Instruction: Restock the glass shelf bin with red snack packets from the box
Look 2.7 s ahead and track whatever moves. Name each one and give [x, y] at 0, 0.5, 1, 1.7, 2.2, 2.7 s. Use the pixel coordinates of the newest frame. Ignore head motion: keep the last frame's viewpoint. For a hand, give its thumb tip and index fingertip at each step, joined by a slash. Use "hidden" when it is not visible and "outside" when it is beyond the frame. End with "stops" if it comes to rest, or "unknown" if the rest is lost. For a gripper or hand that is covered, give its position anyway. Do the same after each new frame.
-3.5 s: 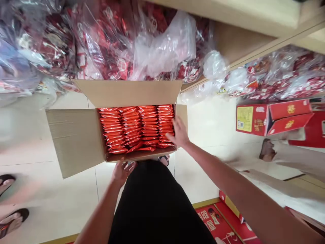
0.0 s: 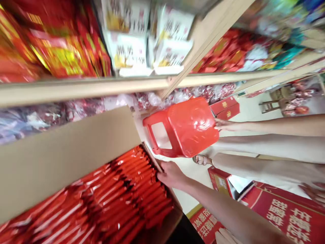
open cardboard box of red snack packets: [96, 200] [182, 186] [184, 143] [209, 139] [228, 154] [215, 182]
right hand: [159, 167]/[153, 162] [281, 162]/[261, 159] [241, 115]/[230, 116] [245, 184]/[250, 168] [269, 180]/[257, 176] [260, 199]/[251, 197]

